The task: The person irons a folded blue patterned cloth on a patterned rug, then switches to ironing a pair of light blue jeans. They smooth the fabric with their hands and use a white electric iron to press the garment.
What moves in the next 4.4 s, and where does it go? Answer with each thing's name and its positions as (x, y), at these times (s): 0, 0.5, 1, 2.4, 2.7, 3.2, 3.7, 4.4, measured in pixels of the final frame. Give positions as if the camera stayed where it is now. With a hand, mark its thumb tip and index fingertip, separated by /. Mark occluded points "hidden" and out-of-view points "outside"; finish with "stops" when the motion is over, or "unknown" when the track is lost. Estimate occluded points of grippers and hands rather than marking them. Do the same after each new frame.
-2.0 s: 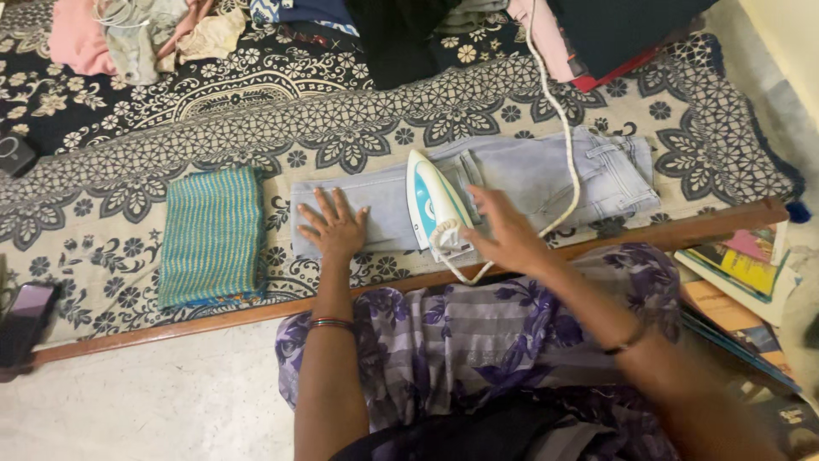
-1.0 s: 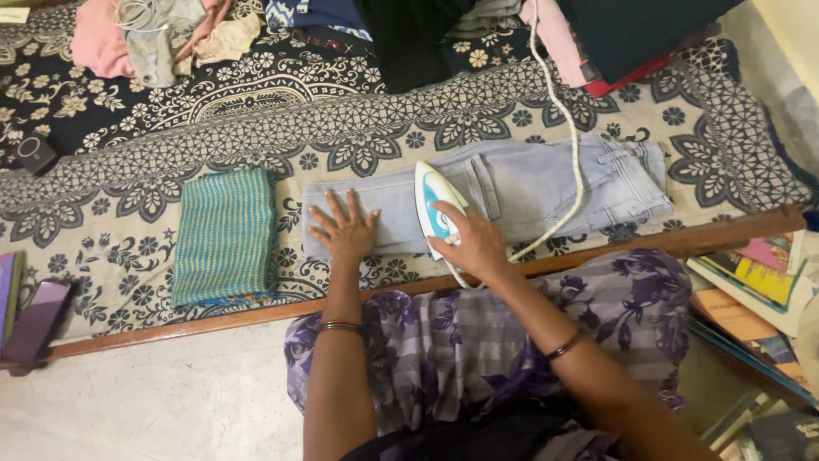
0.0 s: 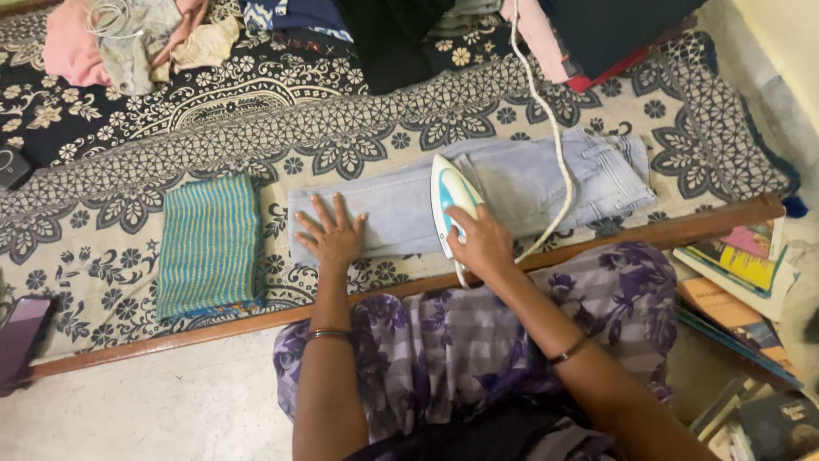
white and teal electric iron: (458, 207) (479, 199) (488, 195) (534, 188) (562, 173) (578, 180) stops
left hand: (363, 212)/(336, 192) (363, 213)/(336, 192) (413, 217)/(393, 183) (468, 241)/(455, 207) stops
right hand: (452, 225)/(446, 206) (477, 215)/(473, 200) (487, 210)/(483, 194) (540, 201)/(533, 185) (568, 187)/(564, 171) (601, 185)/(614, 150) (644, 178)/(655, 163) (608, 183)/(626, 148)

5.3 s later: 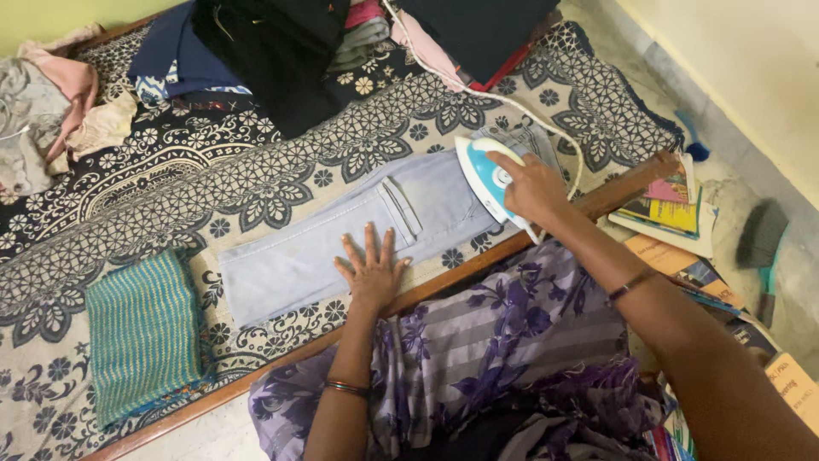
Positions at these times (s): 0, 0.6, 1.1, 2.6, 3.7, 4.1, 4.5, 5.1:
white and teal electric iron: (496, 182) (524, 176) (540, 162) (432, 209) (416, 203) (400, 217) (400, 234) (392, 245)
light blue jeans: (397, 223) (397, 223) (397, 223) (397, 223) (397, 223) (401, 216) (385, 211) (385, 211)
left hand: (409, 259)/(390, 229) (408, 260)/(391, 230) (409, 260)/(391, 230) (411, 258)/(392, 227) (300, 255)/(275, 238) (251, 302)/(224, 308) (249, 293)/(210, 283) (327, 279)/(307, 257)
right hand: (514, 185)/(490, 151) (544, 190)/(527, 157) (559, 176)/(545, 141) (447, 220)/(433, 183) (422, 202)/(405, 178) (413, 234)/(390, 210) (410, 247)/(390, 226) (483, 266)/(476, 243)

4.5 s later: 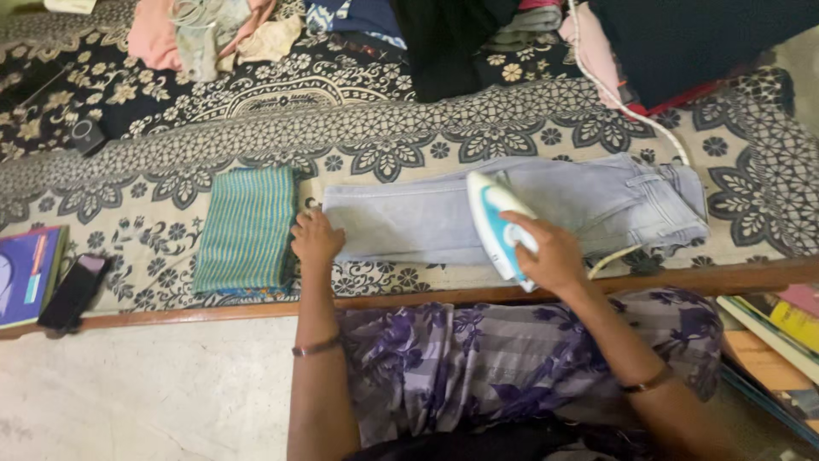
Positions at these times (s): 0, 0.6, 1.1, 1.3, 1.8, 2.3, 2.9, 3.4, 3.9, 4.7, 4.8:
white and teal electric iron: (507, 228) (490, 235) (512, 241) (507, 243) (507, 243) (488, 245) (423, 243) (364, 252) (348, 253) (343, 246) (341, 244)
light blue jeans: (518, 205) (518, 205) (518, 205) (518, 205) (518, 205) (518, 205) (492, 209) (490, 218) stops
left hand: (346, 232)/(317, 211) (418, 245)/(407, 218) (420, 243)/(408, 220) (420, 238)/(408, 220) (417, 244)/(411, 222) (380, 227)/(382, 203) (323, 255)/(307, 268) (315, 257)/(310, 264) (318, 253)/(310, 267) (318, 255)/(307, 262) (317, 254)/(306, 260)
right hand: (516, 244)/(503, 216) (580, 290)/(580, 264) (715, 225)/(715, 218) (667, 237)/(648, 219) (582, 269)/(554, 233) (508, 248)/(506, 224) (436, 246)/(427, 224) (373, 254)/(347, 233) (351, 252)/(327, 226) (343, 251)/(330, 217) (340, 243)/(328, 209)

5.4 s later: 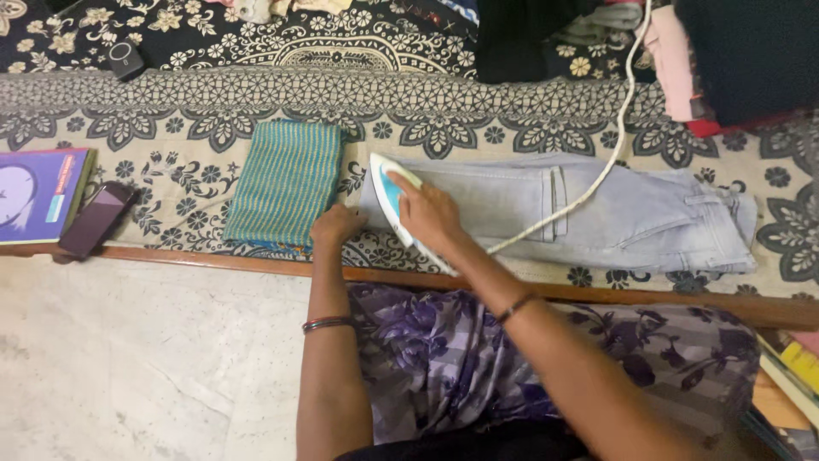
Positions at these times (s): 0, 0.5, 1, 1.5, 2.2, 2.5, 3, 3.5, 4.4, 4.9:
white and teal electric iron: (402, 200) (396, 191) (410, 190) (437, 185) (432, 192) (423, 206) (400, 211) (393, 213) (416, 209) (436, 207)
left hand: (365, 222)/(347, 225) (362, 214)/(357, 205) (371, 218)/(366, 199) (387, 195)/(380, 180) (434, 175)/(410, 147) (419, 200)/(400, 168) (394, 211)/(380, 176) (390, 211)/(371, 177) (410, 206)/(393, 169) (432, 201)/(417, 163)
right hand: (401, 198)/(389, 172) (394, 187)/(385, 160) (408, 186)/(401, 158) (437, 180)/(434, 152) (532, 273)/(543, 253) (514, 305)/(538, 290) (506, 305)/(526, 292) (517, 299)/(537, 278) (572, 299)/(581, 292) (550, 274)/(575, 215)

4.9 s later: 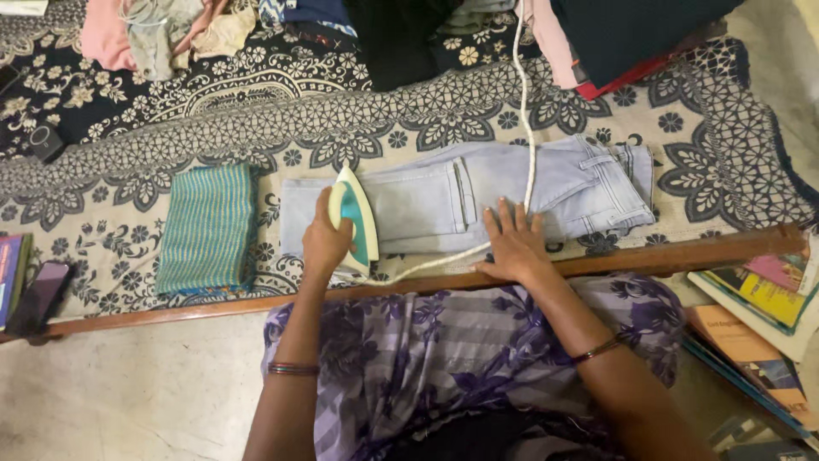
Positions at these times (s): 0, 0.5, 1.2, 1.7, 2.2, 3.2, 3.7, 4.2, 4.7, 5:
white and teal electric iron: (352, 222) (366, 217) (399, 210) (426, 204) (443, 206) (491, 197) (517, 194) (538, 188) (542, 181) (548, 182)
left hand: (346, 216)/(325, 183) (362, 215)/(344, 181) (398, 208)/(380, 172) (423, 202)/(405, 164) (440, 198)/(419, 161) (490, 197)/(474, 156) (514, 187)/(493, 149) (556, 182)/(516, 155) (486, 216)/(469, 183) (489, 220)/(473, 186)
right hand: (475, 266)/(488, 205) (478, 271)/(495, 213) (491, 278)/(511, 219) (543, 263)/(549, 247) (584, 254)/(594, 241) (595, 252)/(605, 239) (629, 251)/(641, 236) (579, 224)/(605, 180) (534, 210)/(569, 151) (533, 198)/(541, 155)

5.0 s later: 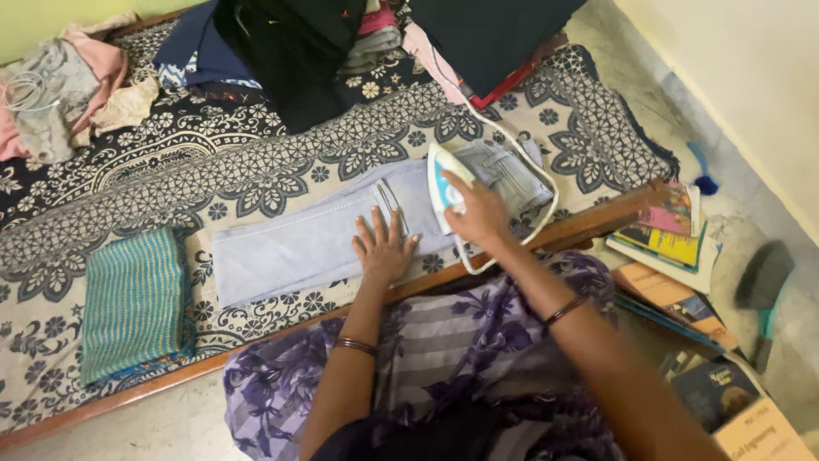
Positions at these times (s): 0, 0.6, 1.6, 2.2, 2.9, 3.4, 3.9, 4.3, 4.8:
white and teal electric iron: (453, 191) (506, 175) (592, 147) stops
light blue jeans: (385, 215) (385, 215) (385, 215) (391, 220) (366, 208) (420, 212) stops
left hand: (416, 237)/(396, 209) (418, 236)/(398, 208) (380, 230)/(356, 197) (242, 280)/(234, 283) (357, 168)/(328, 147) (349, 226)/(322, 213) (344, 186)/(338, 172) (355, 194)/(339, 179) (393, 219)/(373, 190)
right hand: (447, 208)/(443, 169) (520, 194)/(510, 163) (453, 234)/(448, 197) (378, 285)/(385, 237) (442, 156)/(406, 157) (487, 182)/(490, 163) (482, 164)/(486, 149) (476, 162)/(477, 145) (458, 168)/(462, 143)

